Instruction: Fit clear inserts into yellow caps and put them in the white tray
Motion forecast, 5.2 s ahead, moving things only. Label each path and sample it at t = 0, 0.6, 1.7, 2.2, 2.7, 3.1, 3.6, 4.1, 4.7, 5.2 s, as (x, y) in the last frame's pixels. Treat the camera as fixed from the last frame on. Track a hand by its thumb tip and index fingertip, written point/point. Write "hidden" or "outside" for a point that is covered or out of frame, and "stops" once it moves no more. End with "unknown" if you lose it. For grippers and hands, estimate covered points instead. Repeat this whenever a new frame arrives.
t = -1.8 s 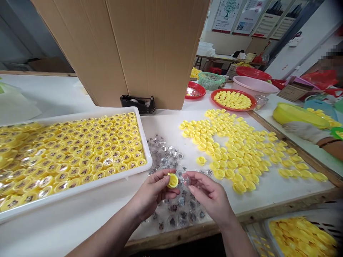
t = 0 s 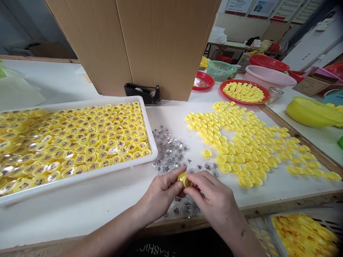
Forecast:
clear printed insert: (186, 181) (180, 175) hidden hidden hidden hidden hidden hidden hidden hidden
yellow plastic cap: (207, 154) (207, 154) (207, 154) (207, 154) (207, 154) (207, 154) (209, 153) (176, 174) (173, 174) (173, 173)
left hand: (187, 182)/(187, 168) (184, 183)/(183, 175) (36, 114)/(29, 114) unknown

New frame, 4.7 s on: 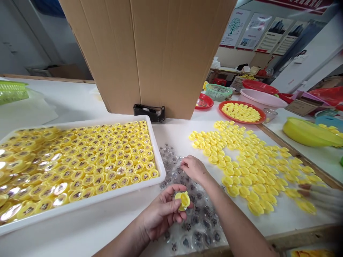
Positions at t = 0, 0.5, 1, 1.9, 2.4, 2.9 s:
clear printed insert: hidden (193, 192) (188, 201) (188, 205) (188, 204) (181, 200)
left hand: (182, 201)/(183, 191) (180, 192)/(181, 186) (183, 202)/(184, 194) (187, 210)/(186, 199) (188, 210)/(188, 197) (188, 207)/(183, 192)
right hand: (181, 165)/(182, 167) (198, 192)/(193, 193) (192, 205)/(186, 197) (190, 208)/(187, 201) (189, 207)/(185, 198) (190, 208)/(182, 201)

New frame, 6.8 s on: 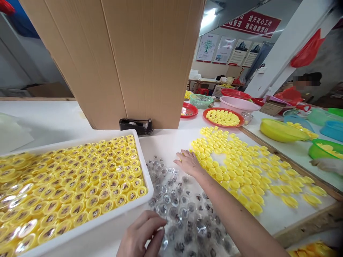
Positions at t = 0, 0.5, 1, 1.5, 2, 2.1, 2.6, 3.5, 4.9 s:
yellow plastic cap: hidden hidden hidden (183, 161) (190, 182) (191, 201) (170, 220) (177, 228) (178, 223)
clear printed insert: hidden hidden (190, 196) (205, 196) (205, 195) (208, 194) (172, 216) (180, 227) (181, 222)
left hand: (162, 230)/(170, 226) (164, 224)/(171, 222) (175, 194)/(178, 189) (184, 166)/(182, 160) (191, 188)/(188, 182) (196, 208)/(190, 199) (180, 228)/(173, 214) (173, 213)/(180, 216) (175, 218)/(180, 210)
right hand: (176, 161)/(177, 155) (175, 180)/(176, 179) (196, 197)/(186, 193) (209, 198)/(201, 193) (211, 193)/(204, 190) (209, 195)/(204, 192) (181, 224)/(169, 209) (181, 238)/(175, 225) (183, 226)/(178, 216)

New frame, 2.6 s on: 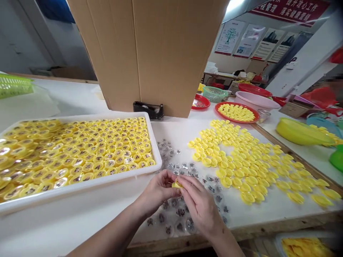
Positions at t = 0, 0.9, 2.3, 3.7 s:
yellow plastic cap: (176, 185) (181, 192) (183, 188) (184, 190)
clear printed insert: (178, 182) (184, 191) stops
left hand: (184, 191)/(179, 182) (179, 180)/(185, 185) (181, 183)/(185, 180) (183, 185)/(185, 182)
right hand: (186, 189)/(176, 176) (185, 200)/(181, 189) (188, 192)/(184, 182) (188, 195)/(185, 184)

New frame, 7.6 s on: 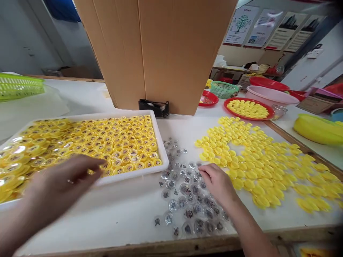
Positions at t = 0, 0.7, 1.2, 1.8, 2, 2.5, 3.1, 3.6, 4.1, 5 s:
clear printed insert: hidden hidden hidden hidden hidden hidden hidden hidden (186, 195) (246, 190)
left hand: (96, 172)/(101, 164) (185, 172)/(186, 176) (179, 194)/(183, 190) (174, 183)/(176, 188) (179, 184)/(180, 188) (167, 191)/(169, 194) (163, 198)/(167, 200) (163, 199)/(167, 200) (188, 192)/(185, 191) (219, 165)/(220, 158)
right hand: (203, 170)/(199, 170) (202, 172)/(199, 175) (204, 171)/(201, 171) (200, 183)/(196, 182) (190, 199)/(187, 187) (192, 193)/(187, 195) (180, 191)/(176, 186) (181, 188)/(176, 182) (191, 203)/(183, 192) (242, 196)/(244, 184)

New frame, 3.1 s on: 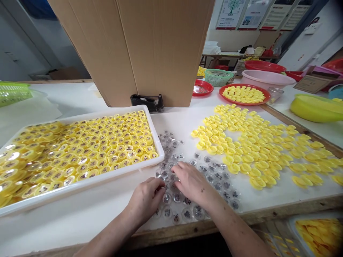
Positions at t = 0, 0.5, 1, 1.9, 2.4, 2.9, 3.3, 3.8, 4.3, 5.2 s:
yellow plastic cap: hidden hidden hidden (215, 149) (213, 160) (195, 184) (188, 183) (184, 183) stops
clear printed insert: hidden hidden (182, 183) (241, 173) (239, 174) (209, 185) (195, 182) (188, 183) (188, 176) (188, 184)
left hand: (162, 188)/(165, 190) (162, 189)/(166, 190) (183, 180)/(182, 180) (216, 153)/(217, 146) (213, 164)/(213, 156) (206, 198)/(200, 179) (194, 193)/(191, 180) (190, 195)/(183, 179) (190, 193)/(183, 177) (188, 193)/(184, 177)
right hand: (178, 180)/(174, 176) (179, 178)/(174, 173) (188, 190)/(179, 181) (237, 178)/(240, 168) (237, 180)/(239, 169) (209, 194)/(206, 178) (196, 189)/(192, 177) (195, 187)/(190, 179) (197, 179)/(186, 173) (190, 189)/(183, 179)

